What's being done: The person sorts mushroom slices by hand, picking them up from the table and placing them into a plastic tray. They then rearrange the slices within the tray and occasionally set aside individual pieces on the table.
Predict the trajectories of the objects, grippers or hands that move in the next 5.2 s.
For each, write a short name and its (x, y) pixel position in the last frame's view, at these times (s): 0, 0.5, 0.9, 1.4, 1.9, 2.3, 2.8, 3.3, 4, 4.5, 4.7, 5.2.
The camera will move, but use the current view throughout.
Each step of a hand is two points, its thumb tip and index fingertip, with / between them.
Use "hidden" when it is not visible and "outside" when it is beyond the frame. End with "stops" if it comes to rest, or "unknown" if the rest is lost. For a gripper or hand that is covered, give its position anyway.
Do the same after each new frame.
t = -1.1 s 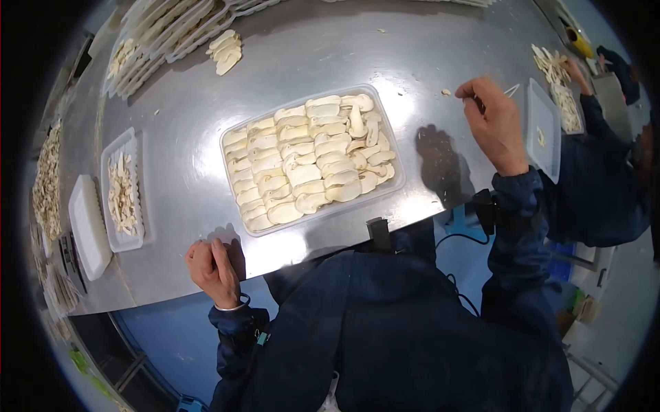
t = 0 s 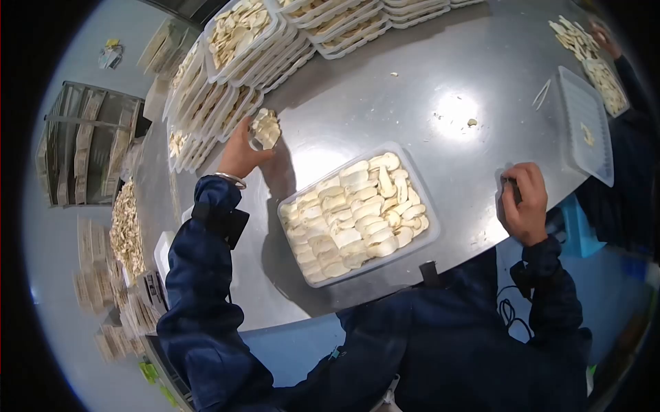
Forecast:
bunch of mushroom slices: (265, 129) (289, 115) (416, 107) (443, 112) (443, 112) (443, 110) (470, 130) (470, 130) (470, 130) hidden hidden hidden
long pale mushroom slice: hidden hidden (371, 107) (371, 107) (370, 111) (420, 136) stops
cream mushroom slice: hidden hidden hidden hidden hidden hidden (506, 100) (500, 122) stops
narrow mushroom slice: hidden hidden hidden hidden hidden hidden (500, 118) (518, 156) (524, 170) stops
left hand: (270, 152)/(247, 117) (293, 130)/(287, 105) (369, 76)/(364, 48) (246, 265)/(246, 257) (281, 294)/(273, 284) stops
right hand: (512, 185)/(510, 177) (511, 186)/(512, 178) (513, 187)/(513, 179) (513, 165)/(509, 148) (396, 115)/(369, 106) (453, 105)/(437, 75) (503, 114)/(494, 100) (525, 150)/(521, 135) (530, 144)/(531, 128) (462, 145)/(462, 130) (482, 141)/(483, 136) (530, 153)/(532, 146)

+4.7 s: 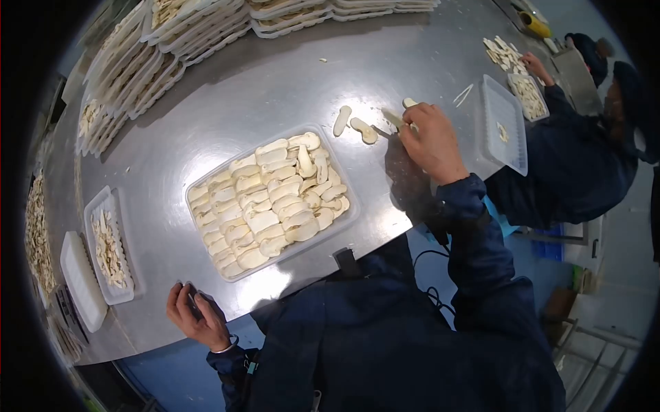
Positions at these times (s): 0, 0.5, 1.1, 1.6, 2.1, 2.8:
cream mushroom slice: (424, 112) (424, 112) (436, 103) (435, 83) stops
small mushroom slice: hidden hidden (423, 112) (424, 112) (456, 114) (456, 114)
beige mushroom slice: (432, 137) (432, 137) (432, 137) (432, 137) (432, 137) (416, 152)
right hand: (406, 126)/(406, 123) (451, 141)/(453, 136) (449, 113)/(451, 115) (433, 113)/(435, 109) (452, 131)/(457, 128) (431, 155)/(432, 150)

